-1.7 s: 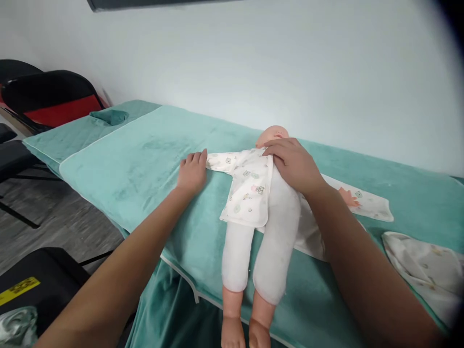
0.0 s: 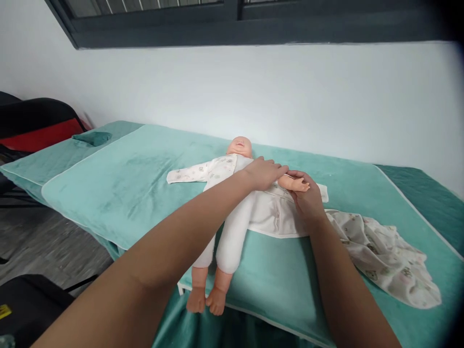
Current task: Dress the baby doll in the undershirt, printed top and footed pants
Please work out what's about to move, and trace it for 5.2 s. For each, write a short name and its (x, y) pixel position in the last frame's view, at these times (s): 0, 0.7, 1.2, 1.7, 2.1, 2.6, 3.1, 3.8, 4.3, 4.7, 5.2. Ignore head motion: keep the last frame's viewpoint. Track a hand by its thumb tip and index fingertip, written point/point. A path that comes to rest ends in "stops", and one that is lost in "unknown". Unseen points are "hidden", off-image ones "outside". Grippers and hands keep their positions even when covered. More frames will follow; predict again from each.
baby doll: (232, 208) (224, 204) (227, 204) (227, 204) (227, 204) (227, 204) (227, 204) (227, 204) (227, 204) (227, 204) (229, 199)
printed long-sleeved baby top: (265, 205) (265, 203) (259, 194) (235, 184) (227, 185) (232, 187) (233, 185) (231, 184) (231, 184) (230, 185) (226, 182)
left hand: (271, 180)/(279, 175) (266, 175)/(264, 172) (273, 168)/(275, 168) (223, 155)/(230, 153) (182, 178)/(185, 165) (171, 172)/(177, 164) (164, 175)/(167, 167) (176, 198)/(179, 186) (199, 214)/(201, 208) (192, 203)/(194, 197) (210, 191)/(212, 178)
right hand: (288, 182)/(289, 173) (301, 174)/(297, 177) (277, 187)/(275, 167) (259, 202)/(250, 191) (246, 217)/(251, 209) (267, 215)/(267, 217) (282, 194)/(286, 186) (258, 225)/(257, 219) (245, 272)/(246, 256) (253, 252)/(260, 234) (252, 192)/(253, 189)

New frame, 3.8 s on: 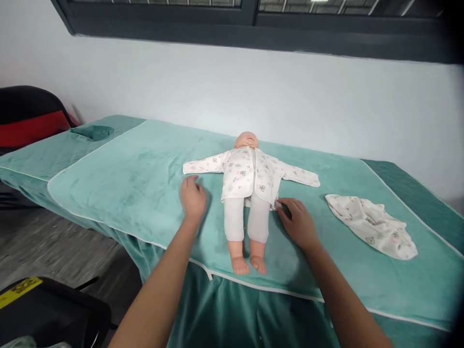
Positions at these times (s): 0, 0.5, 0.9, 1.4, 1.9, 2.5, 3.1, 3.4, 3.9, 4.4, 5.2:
baby doll: (248, 191) (248, 191) (248, 191) (249, 187) (250, 171) stops
printed long-sleeved baby top: (250, 174) (252, 173) (253, 174) (252, 170) (250, 154) (250, 154) (250, 152) (257, 153) (258, 161) stops
printed baby pants: (371, 225) (371, 225) (371, 225) (371, 225) (371, 225) (371, 225) (371, 225) (371, 225) (362, 214) (280, 203) (234, 234)
left hand: (199, 189)/(200, 178) (225, 201)/(225, 196) (219, 191)/(217, 186) (237, 178)/(234, 168) (237, 162)/(234, 155) (213, 158)/(208, 156) (200, 151)/(200, 150) (209, 160)/(206, 159) (217, 189)/(214, 187) (263, 239)/(254, 206) (241, 209)/(245, 184)
right hand: (279, 207)/(277, 203) (273, 247)/(271, 233) (281, 228)/(283, 214) (272, 180)/(269, 178) (270, 165)/(268, 160) (270, 168)/(273, 165) (272, 167)/(272, 166) (276, 174)/(275, 172) (359, 228)/(365, 218) (325, 204)/(310, 203) (255, 208)/(245, 164)

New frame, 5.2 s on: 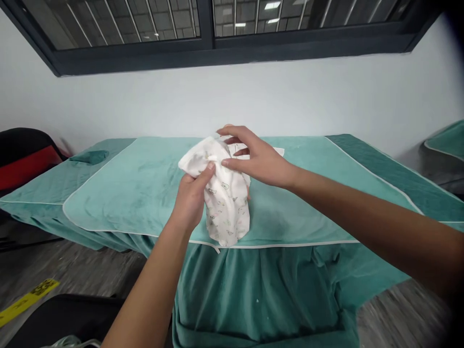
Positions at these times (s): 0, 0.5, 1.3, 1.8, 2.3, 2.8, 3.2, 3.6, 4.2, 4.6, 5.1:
printed baby pants: (221, 189) (241, 185) (232, 161) (229, 151) (225, 163) (213, 163) (232, 199) (229, 195) (229, 187) (225, 201) (227, 192)
left hand: (217, 164)/(221, 156) (243, 210)/(244, 195) (217, 146)/(217, 141) (231, 148)/(216, 124) (217, 130)/(211, 137) (188, 107)/(195, 123) (220, 137)/(228, 145) (232, 155)/(238, 155) (228, 173)/(226, 185) (210, 161)/(224, 159) (227, 175)/(231, 168)
right hand: (226, 164)/(217, 142) (257, 114)/(257, 116) (219, 153)/(220, 157) (206, 74)/(221, 110) (209, 101)/(222, 126) (232, 116)/(234, 132) (222, 142)/(230, 161) (220, 152)/(227, 166) (226, 154)/(223, 165) (231, 141)/(226, 153) (231, 159)/(229, 161)

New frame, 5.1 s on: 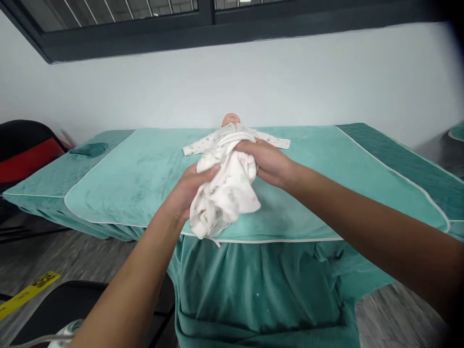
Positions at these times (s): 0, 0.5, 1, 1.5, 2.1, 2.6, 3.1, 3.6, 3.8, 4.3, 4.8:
printed baby pants: (225, 189) (227, 200) (241, 206) (241, 194) (241, 178) (231, 171) (226, 173) (228, 177) (231, 173) (230, 174) (234, 172)
left hand: (224, 171)/(230, 162) (228, 171)/(229, 168) (246, 186)/(248, 185) (249, 184)/(253, 181) (235, 154)/(240, 152) (228, 154)/(229, 155) (229, 159)/(229, 155) (222, 152)/(224, 160) (225, 153)/(226, 161) (226, 157)/(220, 157) (220, 154)/(223, 158)
right hand: (229, 151)/(226, 154) (227, 196)/(220, 193) (254, 184)/(250, 182) (254, 181)/(258, 172) (254, 171)/(252, 168) (242, 147)/(241, 149) (231, 153)/(238, 153) (236, 175)/(235, 174) (231, 157)/(235, 157) (235, 169)/(230, 168) (227, 156)/(232, 157)

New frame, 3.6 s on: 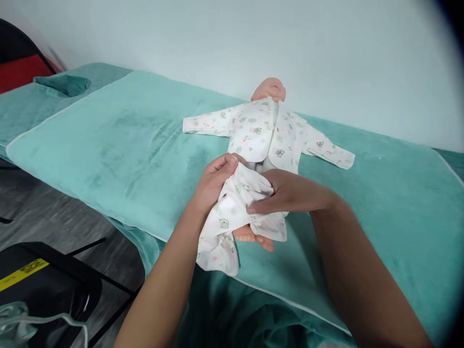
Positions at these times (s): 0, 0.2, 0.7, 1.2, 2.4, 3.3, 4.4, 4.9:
printed baby pants: (236, 211) (245, 205) (243, 207) (250, 205) (267, 201) (246, 232) (239, 221) (247, 213)
left hand: (240, 158)/(239, 172) (245, 163)/(242, 173) (245, 170)/(234, 163) (236, 160)/(239, 166) (255, 169)/(254, 167) (225, 228)/(220, 225) (222, 191)/(211, 184) unknown
right hand: (253, 214)/(251, 205) (255, 172)/(260, 173) (254, 204)/(246, 194) (248, 169)/(255, 171) (262, 176)/(259, 172) (242, 214)/(247, 200) (249, 206)/(247, 201) (258, 200)/(240, 188)

